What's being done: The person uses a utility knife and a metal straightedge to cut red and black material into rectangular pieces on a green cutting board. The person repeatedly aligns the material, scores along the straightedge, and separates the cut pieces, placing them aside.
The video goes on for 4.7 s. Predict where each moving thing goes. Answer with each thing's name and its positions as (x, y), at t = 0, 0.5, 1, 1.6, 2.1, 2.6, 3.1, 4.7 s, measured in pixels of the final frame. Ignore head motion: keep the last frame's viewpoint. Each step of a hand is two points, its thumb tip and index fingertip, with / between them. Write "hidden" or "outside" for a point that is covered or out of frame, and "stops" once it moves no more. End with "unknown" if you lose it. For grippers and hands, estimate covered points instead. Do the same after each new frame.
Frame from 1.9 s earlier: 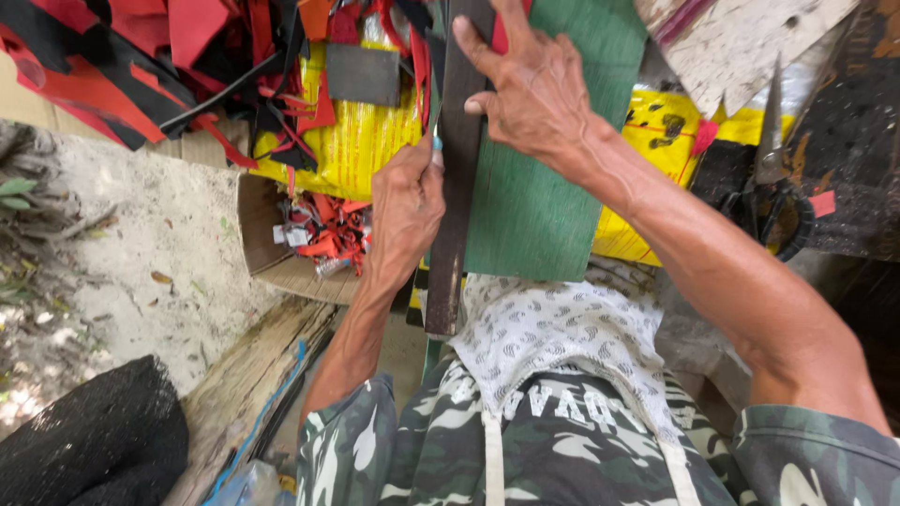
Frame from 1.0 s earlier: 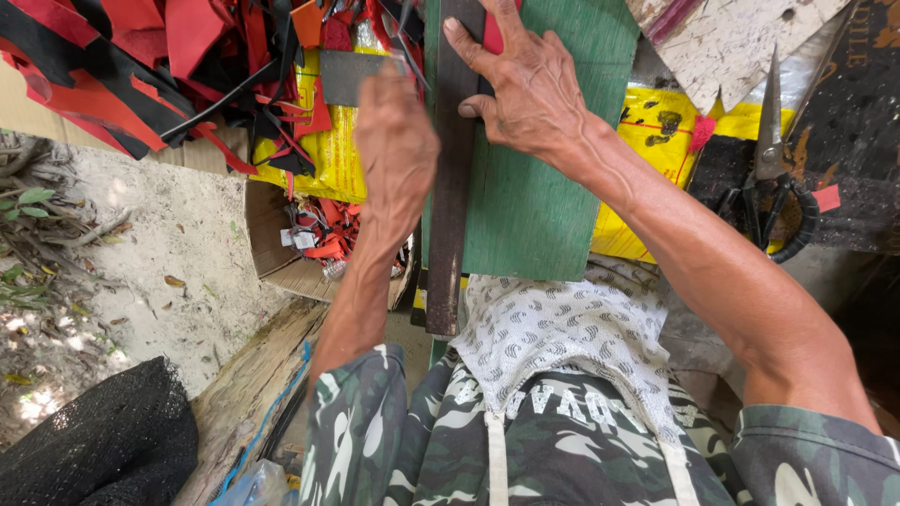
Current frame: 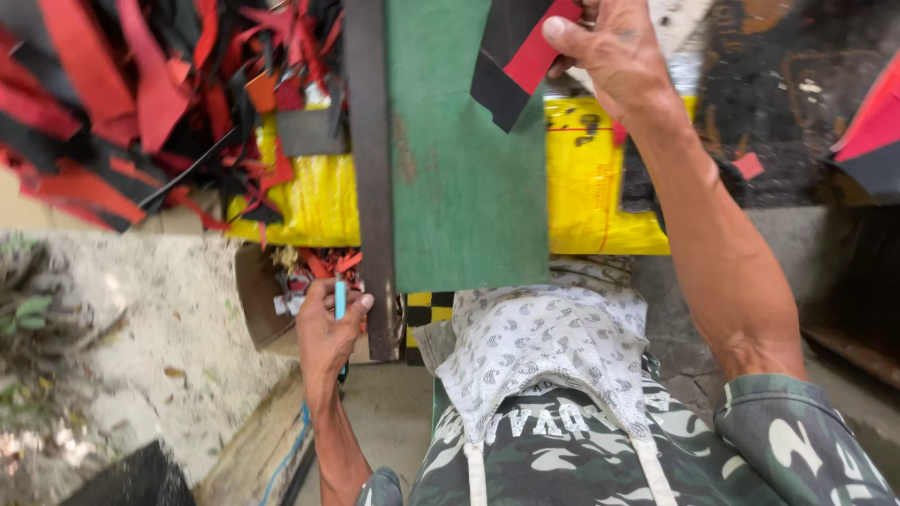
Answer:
utility knife with light blue handle: (340, 302) (378, 183) (447, 6) (433, 39) (432, 38) (432, 39) (429, 33) (420, 19)
long dark metal straightedge: (371, 157) (351, 89) stops
red and black patchwork piece: (523, 53) (581, 16) (572, 24) (570, 43) (567, 46) (566, 46) (564, 42) (558, 38)
worn whitish template with maroon stripe: (672, 21) (672, 21) (560, 2) (560, 16) (563, 16) (563, 18) (568, 11) (561, 8)
left hand: (364, 294)/(346, 286) (411, 171)/(390, 161) (478, 7)/outside (473, 33)/(456, 26) (473, 33)/(454, 30) (474, 32)/(457, 28) (471, 27)/(452, 26) (457, 3)/(445, 15)
right hand: (554, 35)/(554, 11) (632, 95)/(635, 78) (572, 39)/outside (563, 62)/outside (549, 125)/(585, 20) (548, 126)/(586, 26) (548, 93)/(573, 26) (544, 73)/outside

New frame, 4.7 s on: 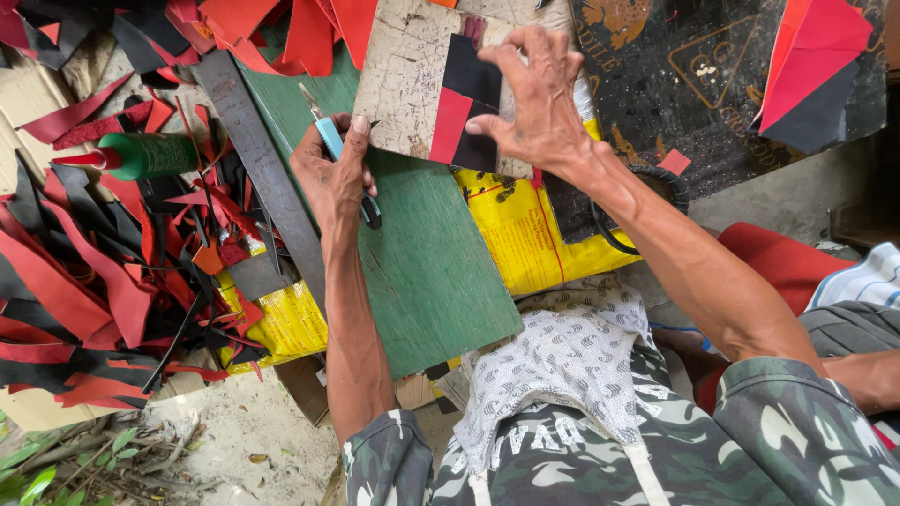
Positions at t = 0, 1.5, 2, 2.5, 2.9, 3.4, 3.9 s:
utility knife with light blue handle: (333, 142) (350, 208) (355, 203) (346, 209) (342, 211) stops
red and black patchwork piece: (468, 104) outside stops
crimson, black and orange patchwork piece: hidden hidden hidden (485, 52) (474, 93) stops
left hand: (359, 118)/(356, 125) (363, 186)/(369, 185) (368, 183)/(370, 182) (363, 189)/(365, 190) (359, 189)/(361, 190) stops
right hand: (467, 140)/(481, 59) outside unknown

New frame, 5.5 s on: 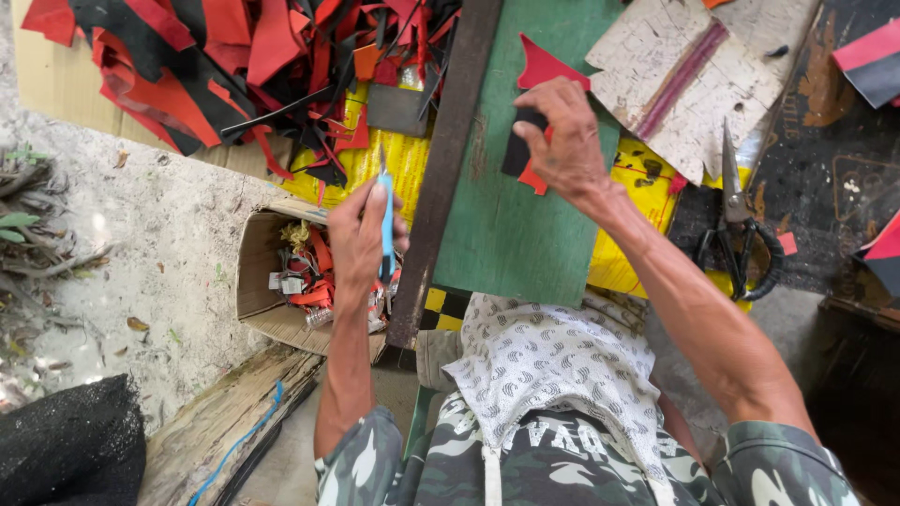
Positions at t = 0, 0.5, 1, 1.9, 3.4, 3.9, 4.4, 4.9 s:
utility knife with light blue handle: (385, 208) (360, 163) (379, 160) (364, 148) (382, 155) (381, 175) (391, 164) (355, 275)
crimson, black and orange patchwork piece: (541, 110) (541, 124) (541, 124) (541, 124) (541, 124) (539, 102) (534, 104) (527, 121)
green bottle with red nozzle: hidden hidden outside (428, 67) hidden hidden hidden hidden
left hand: (378, 189)/(398, 198) (354, 140)/(375, 147) (387, 157)/(388, 156) (367, 145)/(368, 152) (385, 150)/(381, 140) (376, 148)/(389, 164) (391, 154)/(383, 154) (385, 270)/(367, 274)

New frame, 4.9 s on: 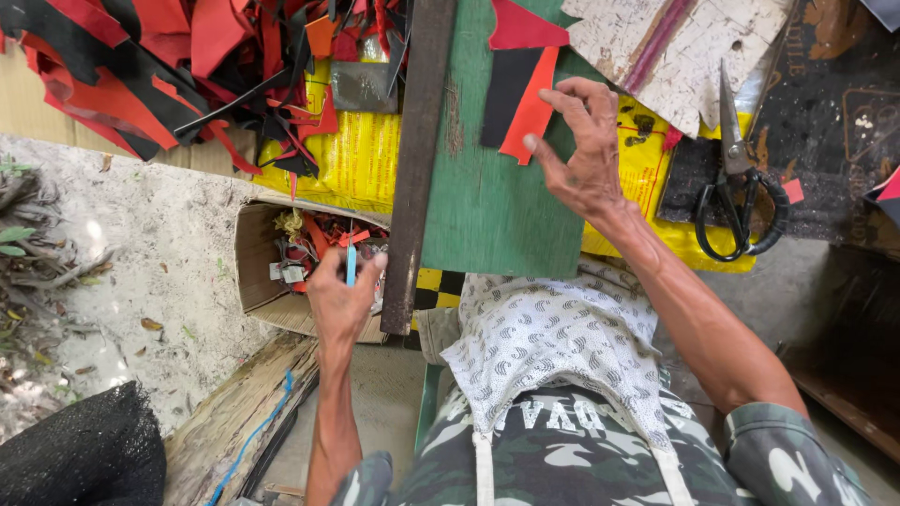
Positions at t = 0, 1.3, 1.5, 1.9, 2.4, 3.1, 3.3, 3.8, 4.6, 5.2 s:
utility knife with light blue handle: (352, 267) (291, 279) (292, 280) (323, 296) (339, 303) (419, 287) (421, 283) (422, 285) (421, 298) (419, 286)
long dark metal straightedge: (418, 141) (360, 155) (359, 160) (384, 174) (400, 182) (454, 150) stops
crimson, black and orange patchwork piece: (520, 77) (511, 66) (514, 78) (494, 85) (474, 80) (487, 74) (487, 74) (489, 73) stops
left hand: (382, 259)/(364, 264) (313, 282)/(323, 268) (315, 282)/(324, 271) (348, 298)/(359, 283) (364, 304)/(373, 285) (437, 274)/(444, 286) (438, 271)/(439, 286) (439, 273)/(441, 290) (438, 287)/(445, 289) (438, 274)/(445, 285)
right hand: (528, 140)/(544, 94) (479, 128)/(474, 78) (519, 175)/(532, 96) (501, 176)/(510, 106) (460, 157)/(481, 91) (497, 123)/(497, 75) (507, 50)/(508, 18) (507, 12)/(511, 16) (507, 24)/(498, 14) (509, 23)/(526, 36)

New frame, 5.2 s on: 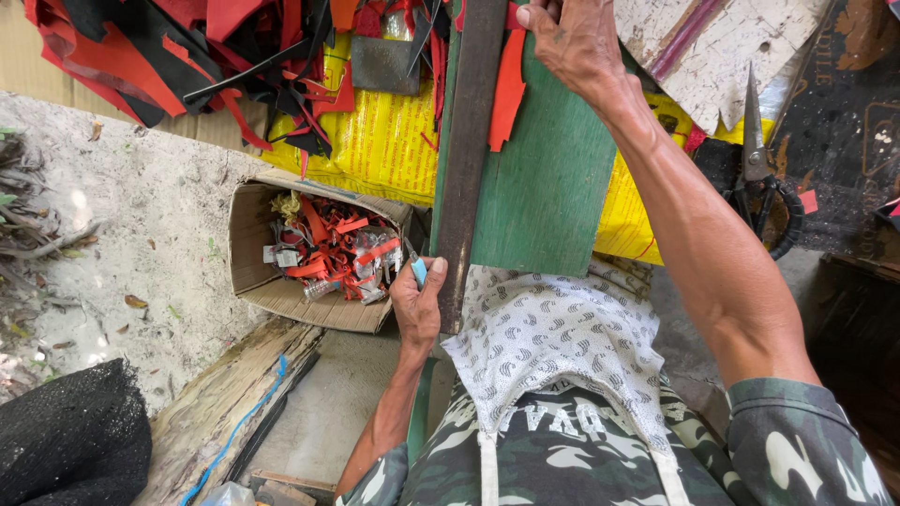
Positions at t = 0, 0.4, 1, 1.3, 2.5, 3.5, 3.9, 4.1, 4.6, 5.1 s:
utility knife with light blue handle: (419, 273) (420, 275) (422, 276) (422, 278) (423, 273) (422, 274) (421, 272) (423, 271) (369, 225) (445, 48)
left hand: (439, 261)/(445, 274) (440, 263)/(445, 274) (442, 266)/(448, 275) (442, 266)/(448, 273) (442, 263)/(446, 278) (442, 263)/(446, 278) (441, 261)/(444, 276) (441, 261)/(441, 280) (362, 203)/(377, 189) (447, 43)/(447, 24)
right hand: (528, 10)/(544, 24) (525, 6)/(545, 22) outside/(545, 19) outside/(547, 19) (529, 6)/(551, 29) (532, 2)/(549, 26) (532, 19)/(508, 15) (468, 92)/outside (468, 126)/(492, 3) (490, 130)/outside

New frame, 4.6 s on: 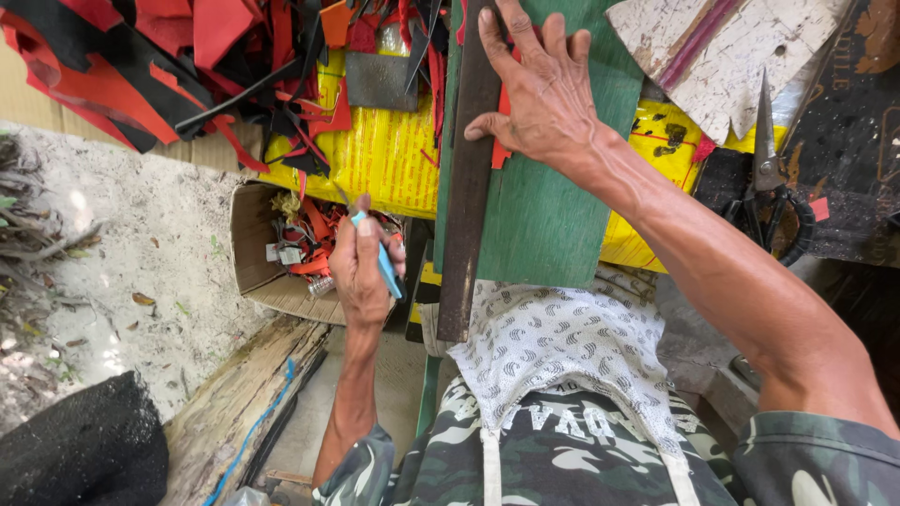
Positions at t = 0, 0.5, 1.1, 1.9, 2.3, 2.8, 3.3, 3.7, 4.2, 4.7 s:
utility knife with light blue handle: (374, 246) (446, 67) (456, 35) (459, 37) (461, 36) (460, 39) (459, 41) (459, 62) (455, 106) (454, 129)
left hand: (367, 225)/(381, 208) (449, 63)/(449, 41) (457, 27)/(462, 20) (462, 24)/(468, 55) (466, 28)/(468, 22) (464, 30)/(465, 22) (460, 34)/(470, 65) (461, 54)/(467, 79) (458, 104)/(463, 111) (454, 130)/(456, 131)
right hand: (471, 140)/(494, 16) (494, 143)/(485, 11) (486, 147)/(480, 7) (489, 143)/(481, 5) (488, 142)/(484, 3) (486, 144)/(484, 5) (487, 142)/(483, 4) (490, 142)/(485, 1) (486, 139)/outside (484, 150)/(487, 2)

